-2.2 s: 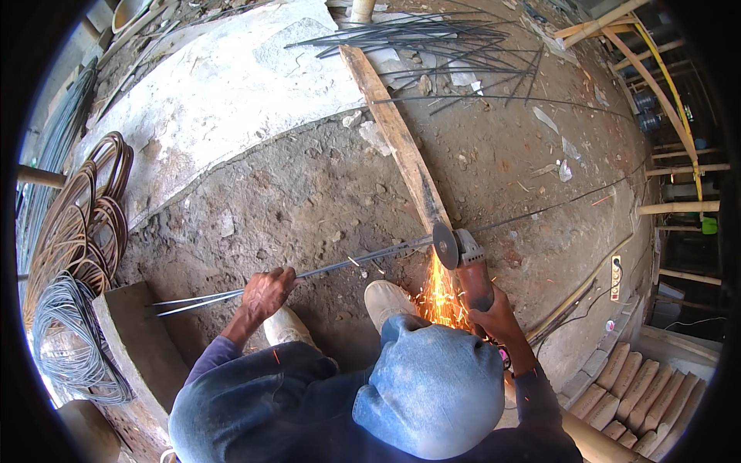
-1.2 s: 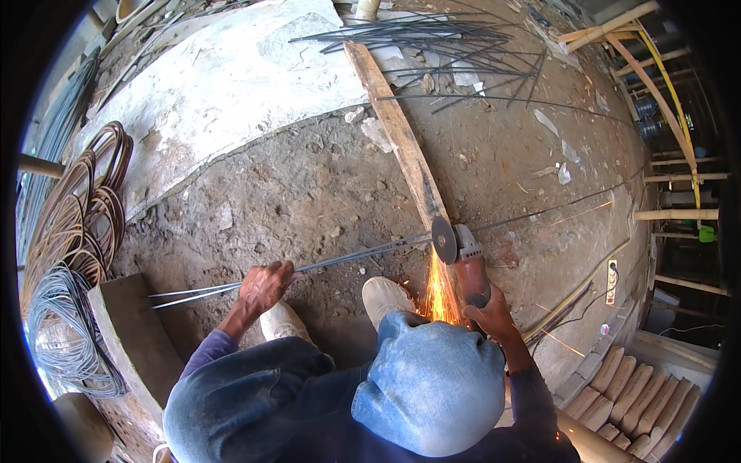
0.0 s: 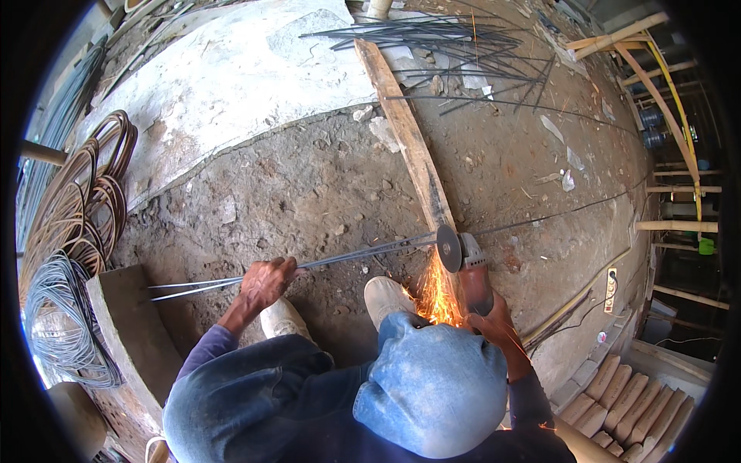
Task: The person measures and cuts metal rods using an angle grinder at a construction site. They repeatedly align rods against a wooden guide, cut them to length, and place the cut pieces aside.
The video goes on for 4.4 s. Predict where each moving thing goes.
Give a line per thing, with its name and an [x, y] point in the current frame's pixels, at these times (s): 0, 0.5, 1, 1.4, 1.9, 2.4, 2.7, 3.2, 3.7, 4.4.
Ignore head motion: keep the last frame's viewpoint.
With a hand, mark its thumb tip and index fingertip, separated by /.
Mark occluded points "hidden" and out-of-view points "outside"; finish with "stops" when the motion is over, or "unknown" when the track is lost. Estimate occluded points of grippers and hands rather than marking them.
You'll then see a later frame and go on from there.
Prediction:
red angle grinder: [472, 273] [473, 275] [472, 272] [472, 270] [472, 270] [483, 264] [525, 250] [536, 252] [621, 302] [595, 286]
short steel rod: [295, 266] [293, 266] [294, 264] [296, 264] [295, 262] [285, 256] [285, 239] [280, 245] stops
long steel rod: [489, 230] [485, 233] [486, 234] [486, 236] [486, 236] [618, 224] stops
short steel rod: hidden hidden hidden hidden hidden [316, 261] [339, 254] [338, 257] [411, 228] [213, 189]
left hand: [300, 273]/[288, 269] [302, 272]/[288, 268] [303, 271]/[289, 269] [303, 271]/[289, 269] [304, 270]/[290, 268] [303, 268]/[290, 256] [306, 271]/[304, 245] [314, 268]/[293, 272] [373, 235]/[342, 256] [296, 208]/[288, 209]
right hand: [469, 318]/[472, 294] [470, 317]/[472, 295] [470, 316]/[473, 294] [469, 315]/[472, 293] [469, 314]/[474, 295] [471, 306]/[472, 292] [501, 280]/[500, 269] [513, 280]/[511, 273] [591, 325]/[599, 294] [566, 311]/[563, 296]

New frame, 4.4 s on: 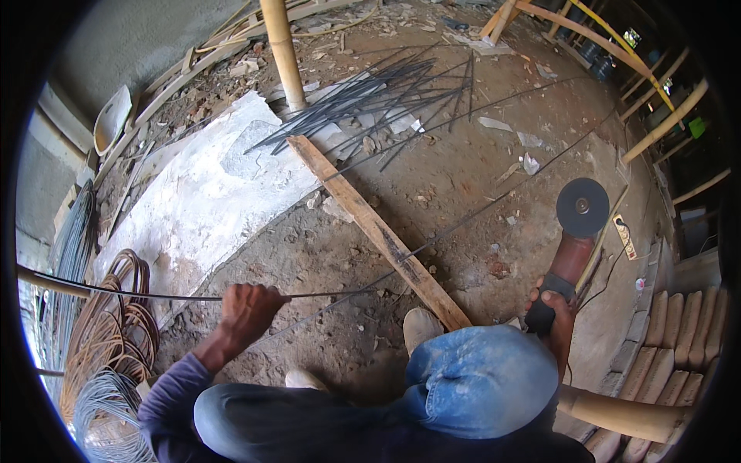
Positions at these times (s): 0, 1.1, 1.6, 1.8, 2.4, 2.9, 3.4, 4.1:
red angle grinder: [571, 255] [565, 287] [564, 286] [564, 285] [550, 253] [521, 222] [503, 214] [508, 227]
long steel rod: [492, 203] [492, 203] [532, 150] [513, 152] [437, 224] [335, 316] [340, 330] [390, 339]
long steel rod: [457, 117] [457, 117] [508, 137] [494, 144] [434, 188] [341, 273] [340, 291] [354, 275]
left hand: [279, 296]/[274, 299] [444, 186]/[411, 160] [442, 205]/[440, 195] [448, 188]/[444, 190] [309, 308]/[295, 306] [250, 362]/[240, 364] [248, 380]/[239, 375] [270, 367]/[255, 353]
right hand: [547, 294]/[543, 280] [548, 310]/[542, 307] [544, 311]/[540, 305] [543, 310]/[539, 304] [538, 289]/[535, 270] [511, 260]/[513, 237] [488, 255]/[492, 231] [499, 269]/[502, 241]

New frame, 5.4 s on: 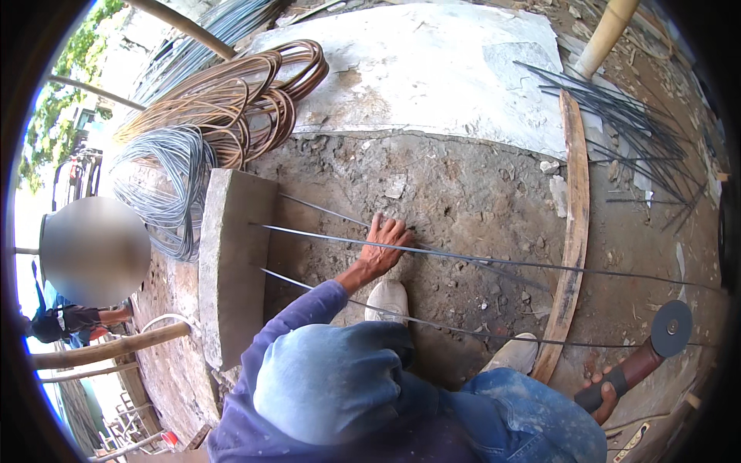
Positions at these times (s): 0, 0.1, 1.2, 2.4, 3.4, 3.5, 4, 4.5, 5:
red angle grinder: [639, 361] [639, 361] [643, 353] [633, 362] [576, 318] [577, 316] [577, 311] [577, 307] [581, 302]
long steel rod: [527, 264] [527, 264] [527, 264] [535, 262] [554, 261] stops
left hand: [404, 250]/[409, 234] [404, 253]/[405, 239] [428, 245]/[444, 239] [390, 241]/[399, 234] [393, 242]/[389, 238] [393, 242]/[388, 239] [395, 241]/[389, 239] stops
right hand: [607, 384]/[620, 363] [606, 384]/[620, 362] [608, 356]/[619, 336] [604, 376]/[605, 363] [556, 352]/[570, 334] [556, 351]/[569, 334] [559, 347]/[570, 333] [559, 344]/[571, 326] [562, 338]/[572, 321]

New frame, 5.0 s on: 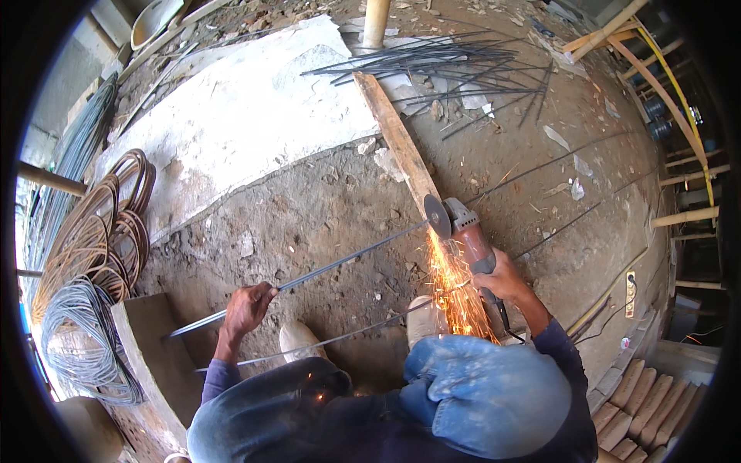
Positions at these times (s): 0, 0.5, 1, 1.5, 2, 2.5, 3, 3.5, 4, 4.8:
short steel rod: [295, 281] [293, 283] [291, 284] [286, 287] [289, 285] [288, 286] [285, 288] stops

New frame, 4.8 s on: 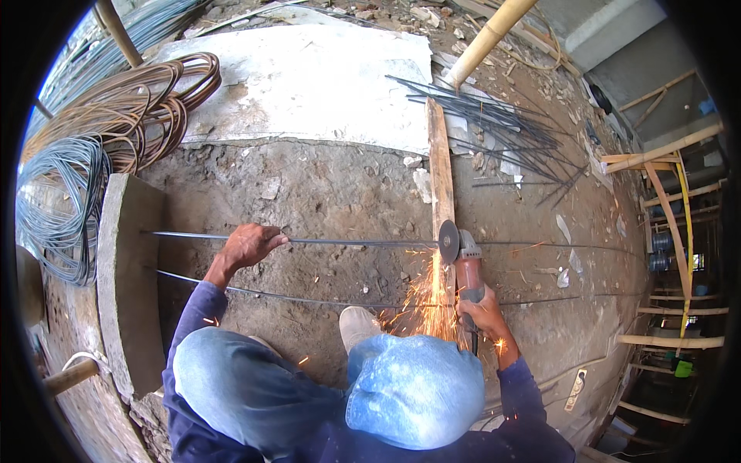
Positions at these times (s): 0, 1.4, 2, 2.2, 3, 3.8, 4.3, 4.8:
red angle grinder: [468, 270] [564, 299] [628, 303] [637, 317] [617, 320] [620, 331] [608, 334] [590, 332]
short steel rod: [292, 241] [310, 247] stops
long steel rod: [434, 243] [451, 221] [477, 189] [555, 180] [555, 230] [521, 203] stops
short steel rod: hidden hidden hidden hidden [334, 218] [244, 183] hidden hidden
left hand: [286, 240]/[273, 241] [293, 216]/[259, 227] [319, 206]/[286, 225] [356, 214]/[327, 234] [302, 215]/[266, 226] [253, 184]/[222, 191] [419, 128]/[405, 115] [378, 264]/[373, 251]
right hand: [460, 304]/[464, 292] [538, 330]/[540, 309] [601, 335]/[607, 298] [607, 345]/[614, 307] [589, 347]/[596, 313] [592, 352]/[600, 323] [582, 354]/[589, 327] [565, 352]/[569, 327]

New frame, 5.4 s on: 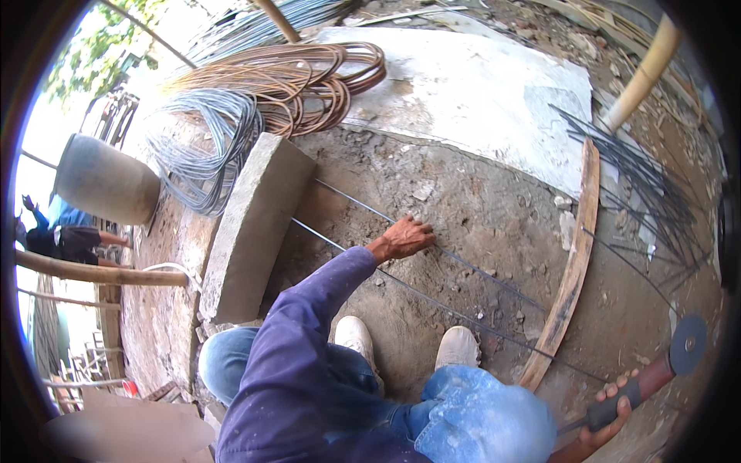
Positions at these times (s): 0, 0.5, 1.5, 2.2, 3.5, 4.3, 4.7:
red angle grinder: [652, 377] [645, 386] [640, 379] [639, 382] [623, 386] [615, 380] [614, 378]
short steel rod: [434, 244] [408, 258] [400, 280] [401, 283] [402, 267] [406, 255] [408, 252]
long steel rod: [498, 332] [498, 332] [484, 326] [489, 330] [537, 329] [490, 302] [491, 301]
left hand: [431, 247]/[426, 240] [427, 270]/[412, 261] [415, 286]/[401, 279] [406, 296]/[397, 281] [393, 269]/[385, 257] [411, 263]/[403, 255] [410, 258]/[405, 251]
right hand: [621, 403]/[637, 373] [615, 407]/[624, 382] [610, 401]/[620, 375] [610, 400]/[621, 378] [589, 409]/[605, 387] [584, 407]/[597, 384] [585, 402]/[597, 381]

